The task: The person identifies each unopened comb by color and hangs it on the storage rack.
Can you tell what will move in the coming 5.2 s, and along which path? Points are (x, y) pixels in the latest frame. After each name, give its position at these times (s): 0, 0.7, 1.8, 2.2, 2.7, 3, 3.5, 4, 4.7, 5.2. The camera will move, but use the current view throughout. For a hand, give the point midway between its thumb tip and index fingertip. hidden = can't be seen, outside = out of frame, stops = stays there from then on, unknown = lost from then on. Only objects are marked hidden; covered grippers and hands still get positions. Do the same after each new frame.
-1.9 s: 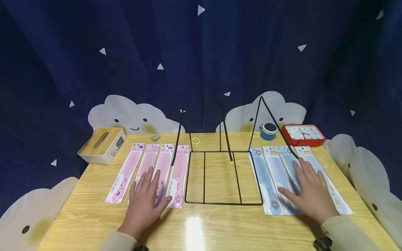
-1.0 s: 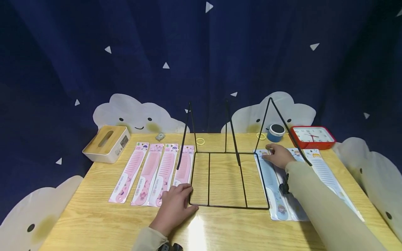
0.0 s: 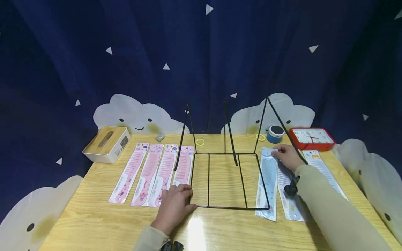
blue fine-tooth comb in packet: (268, 184) (283, 192) (229, 205) (229, 193) (224, 158) (220, 142) (222, 131) stops
right hand: (274, 152) (290, 150) (245, 171) (242, 158) (236, 127) (233, 113) (234, 104) (264, 137) (282, 154) (288, 146)

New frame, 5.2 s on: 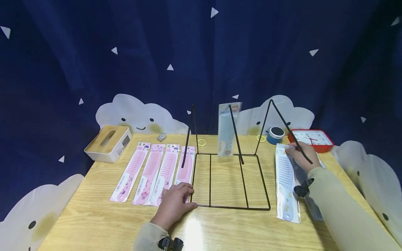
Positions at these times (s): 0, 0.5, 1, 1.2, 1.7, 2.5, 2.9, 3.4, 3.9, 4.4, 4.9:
blue wide-tooth comb in packet: (286, 183) (271, 182) (251, 203) (245, 207) (241, 198) (231, 166) (222, 146) (224, 139) stops
right hand: (288, 147) (278, 142) (254, 168) (249, 171) (246, 164) (240, 134) (237, 119) (237, 113) (239, 118) (268, 139) (293, 155)

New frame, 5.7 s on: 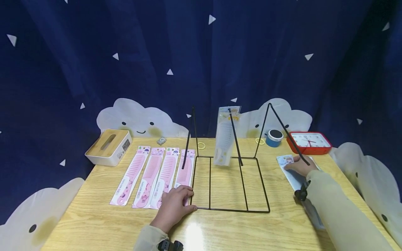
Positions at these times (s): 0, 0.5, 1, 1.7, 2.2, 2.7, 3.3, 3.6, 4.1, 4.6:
blue fine-tooth comb in packet: (298, 188) (295, 189) (271, 198) (249, 210) (244, 205) (241, 203) (239, 203) (239, 201) (232, 172) (223, 153)
right hand: (291, 165) (285, 154) (260, 160) (249, 174) (245, 169) (245, 168) (246, 169) (247, 166) (240, 141) (236, 127)

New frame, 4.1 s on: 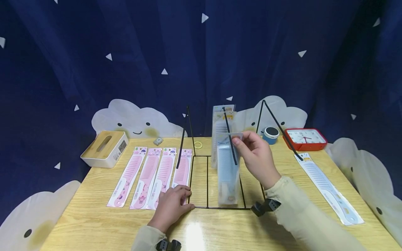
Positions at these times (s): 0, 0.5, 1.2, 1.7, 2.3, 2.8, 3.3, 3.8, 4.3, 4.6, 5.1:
blue fine-tooth comb in packet: (228, 170) (218, 152) (220, 146) stops
blue wide-tooth comb in packet: (327, 187) (327, 187) (327, 187) (327, 187) (304, 166) (310, 192) (288, 194) (253, 202) (251, 197) (249, 191) (247, 193)
right hand: (235, 140) (232, 126) (260, 136) (298, 150) (307, 162) (308, 163) (279, 151) (244, 166) (243, 162) stops

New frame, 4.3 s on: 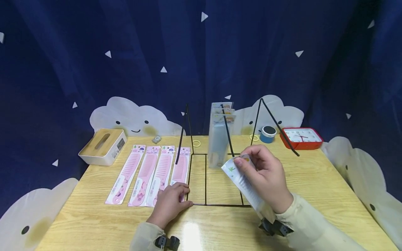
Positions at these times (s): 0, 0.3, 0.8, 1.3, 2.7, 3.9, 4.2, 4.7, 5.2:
blue wide-tooth comb in packet: (250, 190) (248, 185) (246, 188) (230, 186) (225, 158) stops
left hand: (193, 197) (192, 198) (193, 197) (193, 197) (193, 198) (194, 199) (195, 199) (195, 196) (183, 156)
right hand: (241, 159) (242, 155) (240, 157) (238, 159) (241, 151) (252, 190) stops

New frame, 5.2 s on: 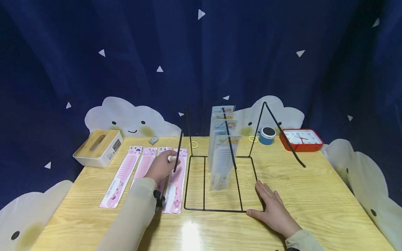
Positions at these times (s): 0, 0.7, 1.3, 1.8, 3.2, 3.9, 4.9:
pink fine-tooth comb in packet: (176, 181) (176, 182) (177, 185) (174, 194) (178, 205) (184, 200) (190, 174)
left hand: (180, 158) (182, 154) (182, 157) (175, 153) (175, 172) (180, 171) (183, 141)

